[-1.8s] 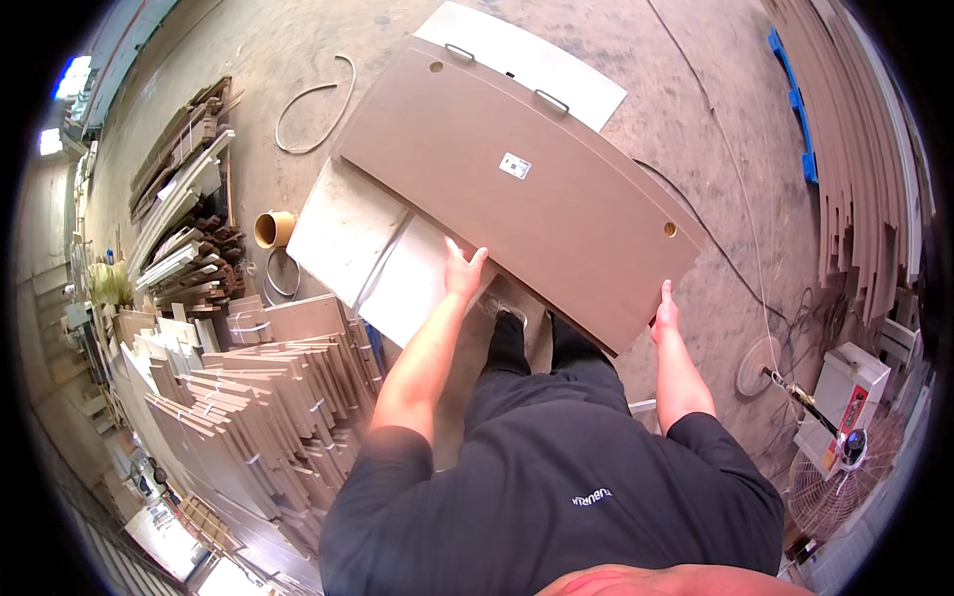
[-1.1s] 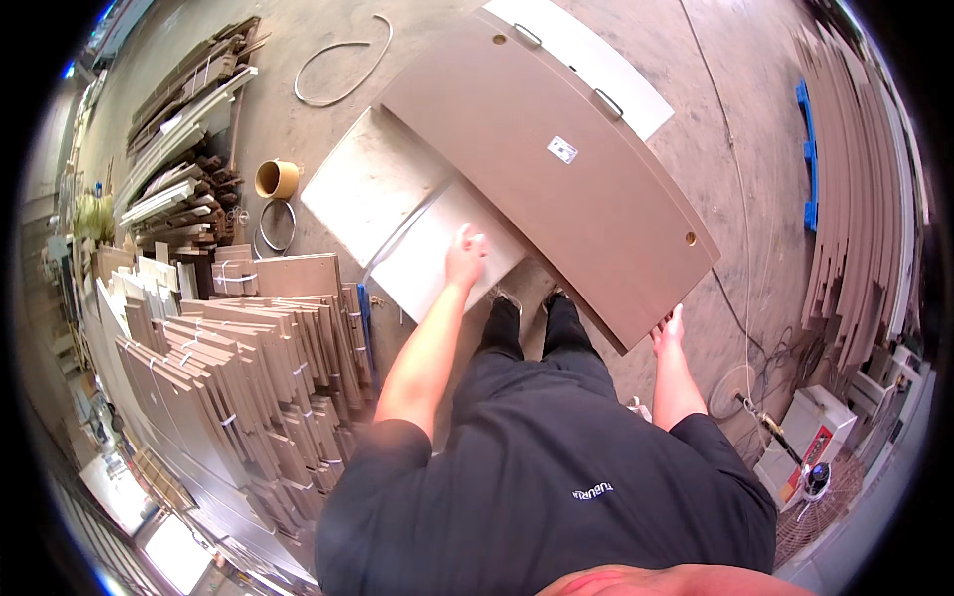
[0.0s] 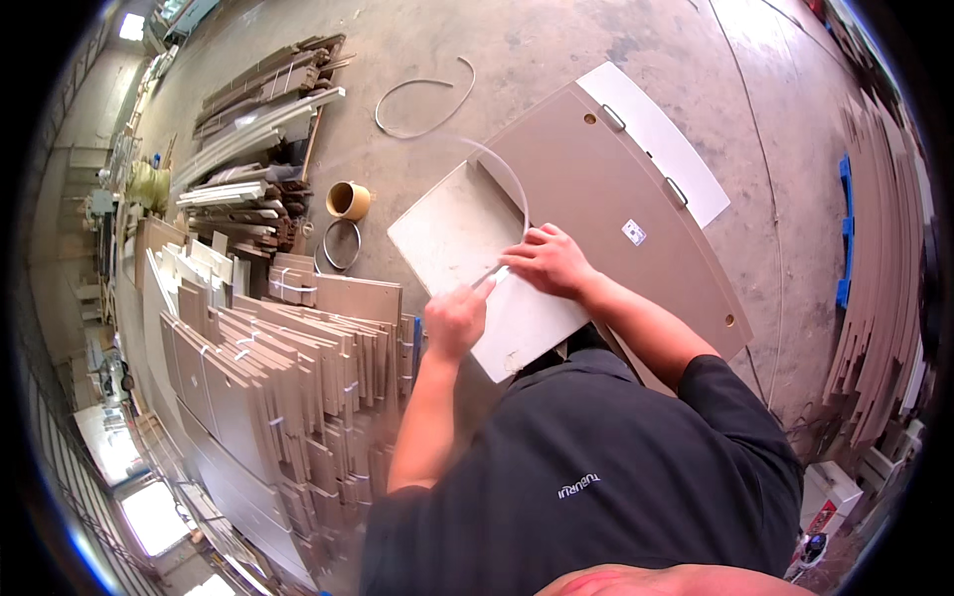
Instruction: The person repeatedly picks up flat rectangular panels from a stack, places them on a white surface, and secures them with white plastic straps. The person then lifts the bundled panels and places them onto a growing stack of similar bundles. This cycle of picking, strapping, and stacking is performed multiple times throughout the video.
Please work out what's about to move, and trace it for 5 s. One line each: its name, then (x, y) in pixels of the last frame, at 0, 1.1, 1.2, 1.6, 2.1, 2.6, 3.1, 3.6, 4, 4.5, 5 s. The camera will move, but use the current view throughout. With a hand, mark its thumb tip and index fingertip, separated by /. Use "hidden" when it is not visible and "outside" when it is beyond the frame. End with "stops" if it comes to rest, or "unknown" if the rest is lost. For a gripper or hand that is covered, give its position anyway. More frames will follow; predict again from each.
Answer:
bundle of brown rectangular panels: (614, 246) (614, 246) (614, 246) (614, 246) (614, 246) (614, 246) (614, 246) (618, 246) (616, 246) (563, 174) (545, 162)
white plastic strap: (516, 183) (562, 205) (562, 206) (595, 193) (595, 193) (595, 193) (595, 193) (595, 193) (588, 187) (524, 120) (510, 106)
left hand: (473, 297)/(488, 278) (436, 300)/(427, 290) (446, 300)/(436, 289) (497, 312)/(487, 293) (539, 354)/(543, 341) (510, 344)/(510, 331) (490, 350)/(486, 338) (506, 345)/(504, 333) (485, 353)/(484, 346) (497, 370)/(496, 362) (457, 322)/(457, 326)
right hand: (522, 268)/(511, 260) (645, 158)/(645, 156) (646, 159)/(648, 155) (667, 231)/(672, 219) (702, 355)/(708, 353) (678, 368)/(681, 382) (677, 367)/(681, 379) (681, 364)/(679, 373) (678, 376)/(676, 378) (637, 300)/(641, 308) (636, 324)/(649, 315)

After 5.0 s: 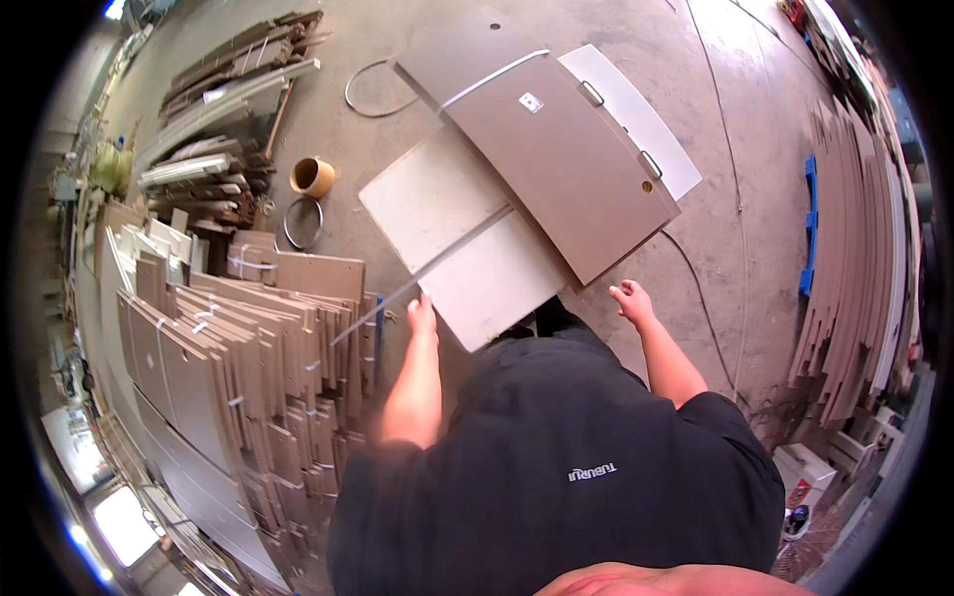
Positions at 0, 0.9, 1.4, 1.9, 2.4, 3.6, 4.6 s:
white plastic strap: (422, 273) (544, 148) (546, 179) (536, 171) (577, 165) stops
left hand: (426, 291)/(425, 298) (512, 216)/(528, 197) (422, 230)/(415, 220) (448, 204)/(437, 197) (519, 212)/(500, 196) (610, 390)/(605, 389) (608, 341)/(604, 341)
right hand: (612, 290)/(623, 283) (565, 202)/(555, 189) (668, 131)/(665, 128) (626, 129)/(622, 125) (647, 156)/(648, 151) (644, 195)/(653, 194) (642, 194)/(655, 196)

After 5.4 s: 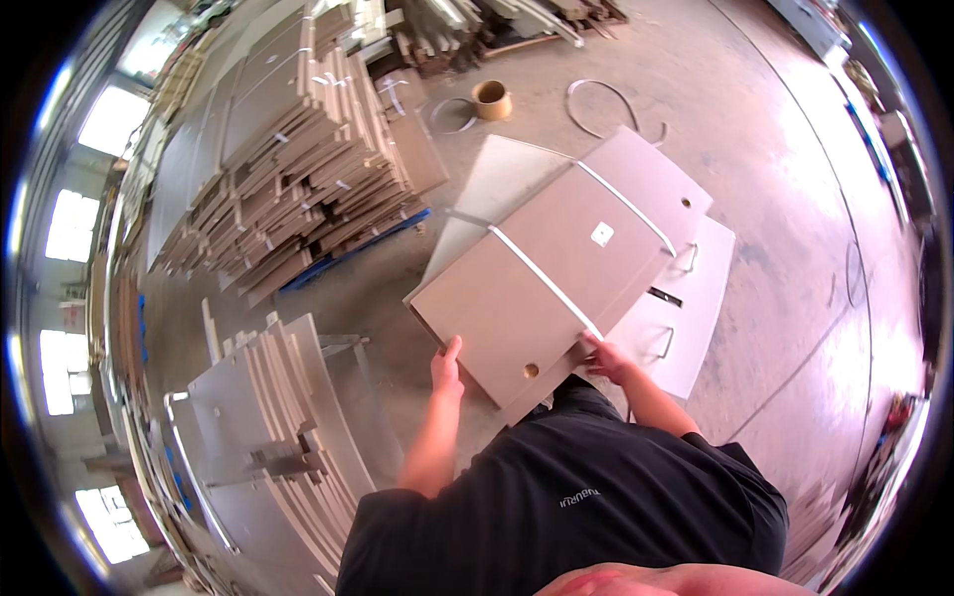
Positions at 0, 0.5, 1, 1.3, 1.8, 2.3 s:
bundle of brown rectangular panels: (569, 250) (490, 280) (379, 249) (338, 214) (253, 164) (190, 189)
white plastic strap: (628, 203) (552, 224) (445, 155) (403, 102) (270, 81) (192, 137)
white plastic strap: (546, 280) (442, 319) (294, 305) (253, 280) (210, 249) (175, 252)
left hand: (457, 337)/(457, 336) (357, 390)/(376, 391) (265, 392)/(273, 375) (250, 356)/(258, 338) (236, 318)/(238, 305) (199, 311)/(203, 298)
right hand: (586, 333)/(583, 346) (615, 264)/(606, 270) (488, 215)/(469, 223) (398, 161)/(394, 164) (258, 86)/(258, 101) (181, 129)/(183, 135)

